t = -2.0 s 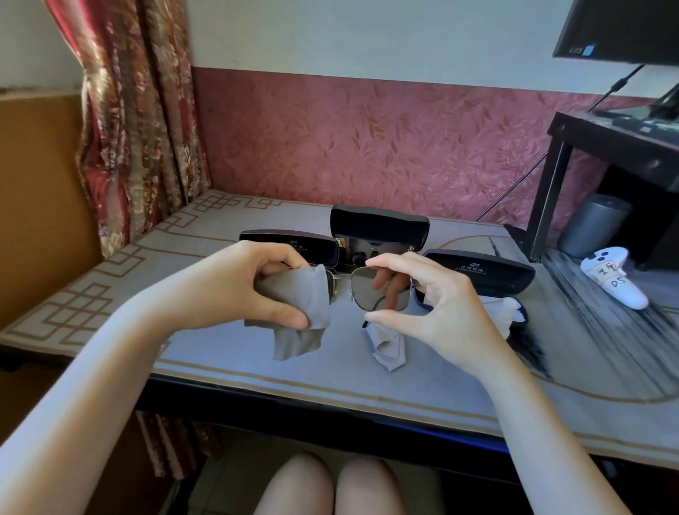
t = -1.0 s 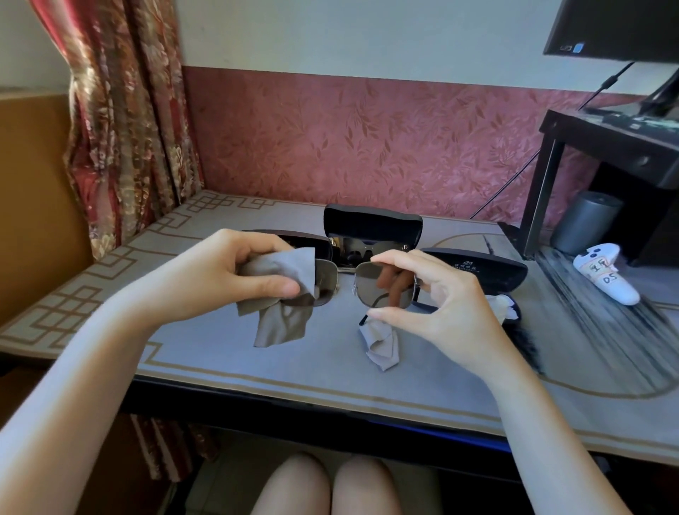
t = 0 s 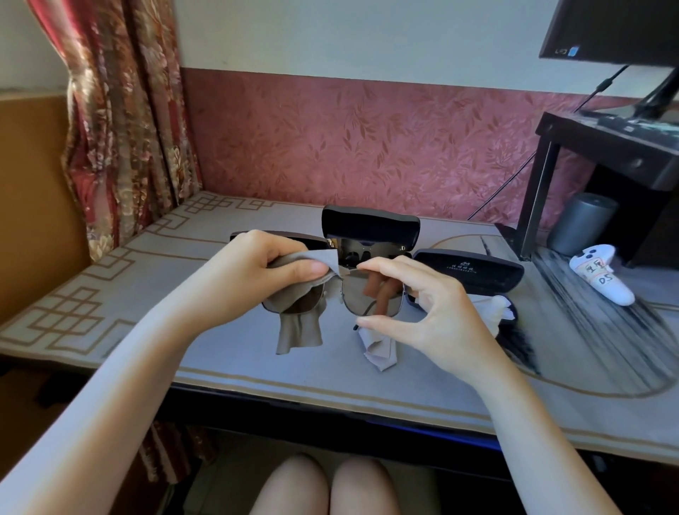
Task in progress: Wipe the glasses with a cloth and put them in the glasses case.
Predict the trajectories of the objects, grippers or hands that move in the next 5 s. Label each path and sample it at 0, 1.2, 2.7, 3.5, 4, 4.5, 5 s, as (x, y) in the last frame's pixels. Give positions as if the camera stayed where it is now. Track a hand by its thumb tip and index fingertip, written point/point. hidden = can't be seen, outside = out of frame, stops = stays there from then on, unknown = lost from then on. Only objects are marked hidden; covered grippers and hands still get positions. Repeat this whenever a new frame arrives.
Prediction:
metal-framed sunglasses: (334, 284) (324, 289) (339, 265) (306, 288) (295, 292) (291, 291) (298, 288)
darker grey cleaning cloth: (302, 289) (346, 276) (285, 326) (276, 350) stops
pale whitish cleaning cloth: (378, 346) (378, 346) (378, 346) (378, 346) (378, 346) (376, 337) (341, 258)
left hand: (327, 265)/(298, 288) (369, 259)/(343, 280) (296, 321)/(280, 332) (297, 333)/(281, 260) (285, 329)/(273, 274) (280, 331)/(268, 274) (288, 325)/(277, 271)
right hand: (356, 321)/(352, 271) (353, 322)/(365, 263) (361, 295)/(372, 250) (335, 316)/(340, 264) (381, 293)/(377, 290) (373, 314)/(372, 318) (338, 229)/(325, 236)

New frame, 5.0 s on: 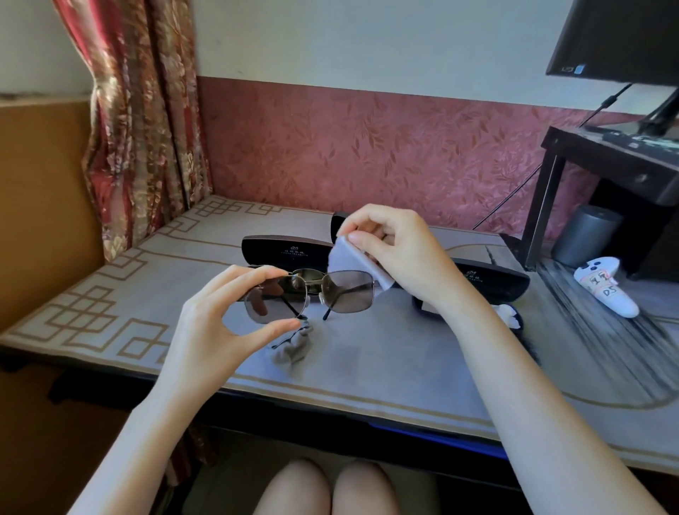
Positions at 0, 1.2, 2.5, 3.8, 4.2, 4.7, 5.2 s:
metal-framed sunglasses: (313, 291) (315, 294) (323, 294) (332, 299) (328, 300) (332, 295) (326, 297)
pale whitish cleaning cloth: (358, 263) (350, 312) (358, 306) (365, 311) (365, 313) (382, 303) (394, 312)
left hand: (303, 327)/(293, 275) (310, 326)/(299, 270) (312, 332)/(297, 273) (314, 333)/(307, 273) (323, 342)/(311, 276) (321, 329)/(302, 271) (307, 326)/(295, 269)
right hand: (351, 235)/(339, 242) (321, 304)/(364, 307) (344, 288)/(353, 301) (342, 287)/(360, 312) (333, 304)/(362, 311) (358, 272)/(370, 302) (378, 305)/(394, 321)

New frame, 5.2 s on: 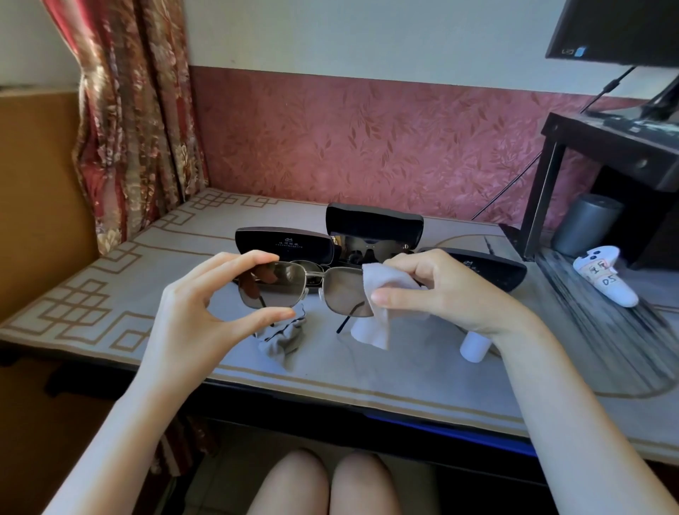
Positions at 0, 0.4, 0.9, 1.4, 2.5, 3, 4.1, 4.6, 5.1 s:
metal-framed sunglasses: (314, 287) (318, 292) (319, 293) (323, 291) (331, 288) (327, 288) (330, 295) (334, 294) (334, 298)
pale whitish cleaning cloth: (382, 302) (365, 313) (357, 317) (390, 308) (382, 294) (397, 308) (364, 322) (388, 325) (388, 324)
left hand: (295, 317)/(283, 259) (297, 324)/(290, 263) (302, 326)/(293, 265) (301, 321)/(292, 260) (317, 325)/(300, 261) (313, 317)/(295, 259) (309, 330)/(300, 266) (312, 329)/(303, 267) (311, 333)/(307, 267)
right hand: (368, 295)/(385, 311) (345, 313)/(357, 319) (343, 329)/(358, 326) (378, 321)/(397, 322) (366, 258)/(382, 303) (379, 309)/(392, 317) (341, 325)/(346, 322) (372, 335)/(374, 328) (369, 336)/(374, 332)

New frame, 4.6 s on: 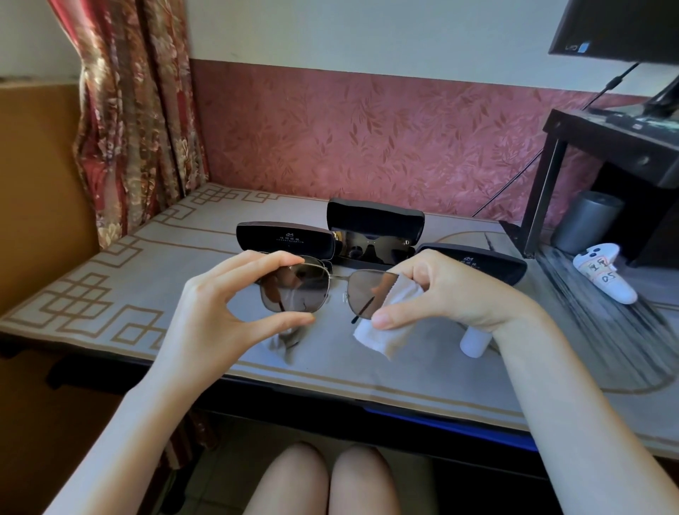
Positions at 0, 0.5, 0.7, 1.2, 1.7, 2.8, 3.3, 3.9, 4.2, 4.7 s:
metal-framed sunglasses: (336, 288) (337, 292) (337, 292) (331, 288) (334, 287) (335, 287) (333, 288) (346, 297) (342, 301) (337, 302)
pale whitish cleaning cloth: (389, 319) (389, 318) (390, 318) (394, 317) (372, 309) (407, 306) (400, 312) (389, 309) (368, 299) (347, 312)
left hand: (314, 321)/(306, 260) (314, 326)/(309, 261) (314, 325)/(309, 260) (315, 334)/(301, 262) (320, 329)/(311, 259) (317, 321)/(302, 255) (307, 323)/(301, 257) (322, 329)/(320, 264) stops
right hand: (373, 329)/(375, 322) (371, 329)/(376, 326) (373, 326)/(377, 323) (375, 326)/(377, 321) (335, 292)/(376, 308) (389, 298)/(390, 309) (386, 303)/(387, 312) (346, 278)/(353, 300) (321, 272)/(330, 298) (292, 313)/(307, 290)

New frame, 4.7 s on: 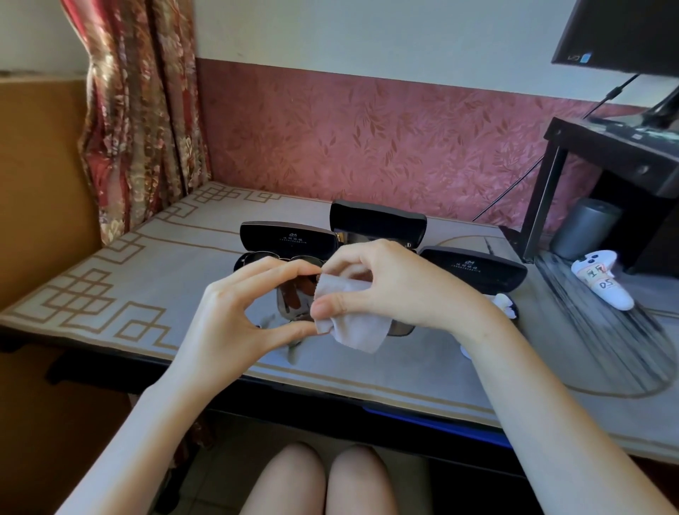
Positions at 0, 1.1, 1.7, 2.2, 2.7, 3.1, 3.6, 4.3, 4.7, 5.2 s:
metal-framed sunglasses: (344, 302) (342, 286) (332, 281) (341, 277) (335, 283) (335, 281) (345, 281) stops
pale whitish cleaning cloth: (353, 312) (353, 293) (328, 289) (306, 276) (326, 303) (319, 285) (302, 277) (309, 300) (289, 293) (317, 293)
left hand: (328, 328)/(324, 268) (319, 275)/(324, 220) (331, 261)/(327, 266) (310, 247)/(300, 256) (334, 297)/(343, 285) (323, 256)/(314, 275) (300, 265)/(305, 265) (336, 277)/(339, 277) (313, 274)/(321, 260) (342, 262)/(341, 270)
right hand: (300, 312)/(313, 290) (364, 311)/(362, 282) (359, 311)/(357, 257) (368, 310)/(369, 257) (367, 313)/(362, 262) (364, 311)/(363, 258) (373, 312)/(373, 263) stops

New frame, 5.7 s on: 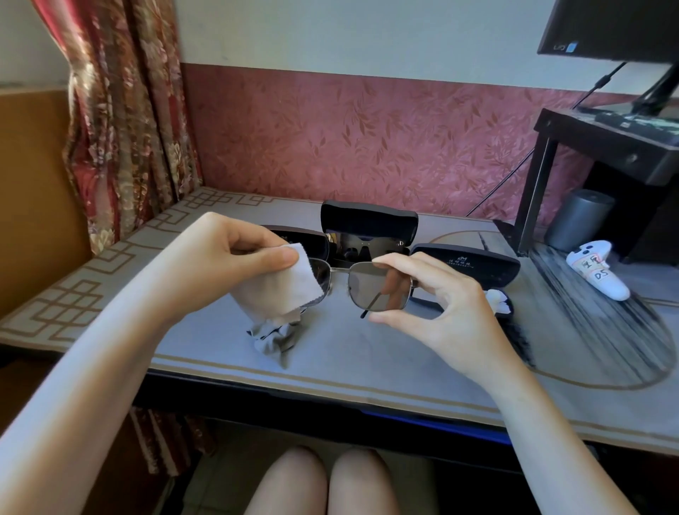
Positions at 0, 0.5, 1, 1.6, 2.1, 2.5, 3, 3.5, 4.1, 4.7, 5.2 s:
metal-framed sunglasses: (339, 281) (341, 283) (341, 284) (344, 287) (340, 286) (345, 291) (349, 296) (351, 292) (349, 295) (349, 294) (351, 287)
pale whitish cleaning cloth: (281, 286) (301, 289) (297, 296) (281, 293) (304, 295) (308, 309) (312, 321) (323, 310) (312, 315) (307, 314) (287, 291)
left hand: (297, 253)/(301, 260) (323, 262)/(320, 265) (314, 265)/(330, 259) (297, 270)/(310, 258) (325, 267)/(338, 262) (341, 303)/(348, 281) (348, 312)/(330, 310) (357, 286)/(312, 297) (348, 308)/(334, 296) (341, 312)/(336, 296) (315, 271)/(319, 276)
right hand: (367, 315)/(368, 263) (367, 317)/(366, 266) (368, 318)/(369, 265) (371, 315)/(370, 264) (368, 319)/(365, 268) (372, 323)/(371, 270) (375, 328)/(374, 274) (376, 321)/(373, 270) (373, 323)/(370, 274) (376, 327)/(375, 276) (378, 318)/(376, 266)

